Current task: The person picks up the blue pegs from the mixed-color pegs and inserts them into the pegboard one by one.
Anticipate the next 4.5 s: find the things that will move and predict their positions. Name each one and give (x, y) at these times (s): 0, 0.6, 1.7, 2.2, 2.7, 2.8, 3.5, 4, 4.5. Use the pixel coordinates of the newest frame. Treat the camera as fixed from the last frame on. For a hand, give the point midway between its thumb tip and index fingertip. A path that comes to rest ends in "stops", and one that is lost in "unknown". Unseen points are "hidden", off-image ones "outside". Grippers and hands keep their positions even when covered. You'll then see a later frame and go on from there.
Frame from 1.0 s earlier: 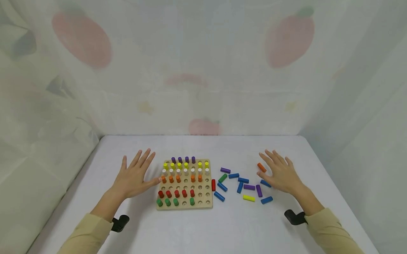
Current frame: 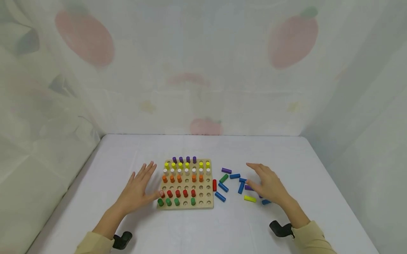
blue wooden peg: (220, 197) (220, 197) (220, 197) (220, 197) (220, 196) (220, 196) (220, 193) (220, 188) (219, 182)
left hand: (154, 179) (157, 191) (160, 195) unknown
right hand: (243, 175) (230, 184) (218, 196) (217, 198) (214, 198) (214, 197) (214, 195) (215, 190) (214, 184)

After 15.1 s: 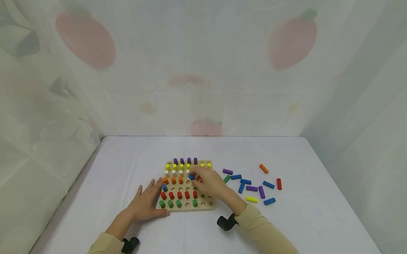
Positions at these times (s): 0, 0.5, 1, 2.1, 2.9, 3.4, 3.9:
blue wooden peg: (192, 178) (183, 179) (175, 181) (173, 186) stops
right hand: (185, 179) (177, 182) (168, 183) (166, 186) stops

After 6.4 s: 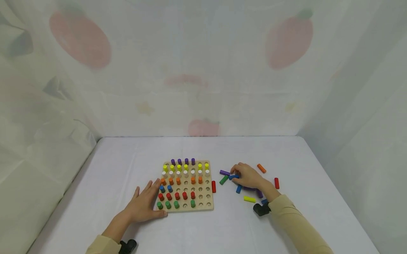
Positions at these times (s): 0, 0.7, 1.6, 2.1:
blue wooden peg: (234, 176) (234, 176) (220, 169) hidden
right hand: (227, 178) (227, 178) (215, 171) unknown

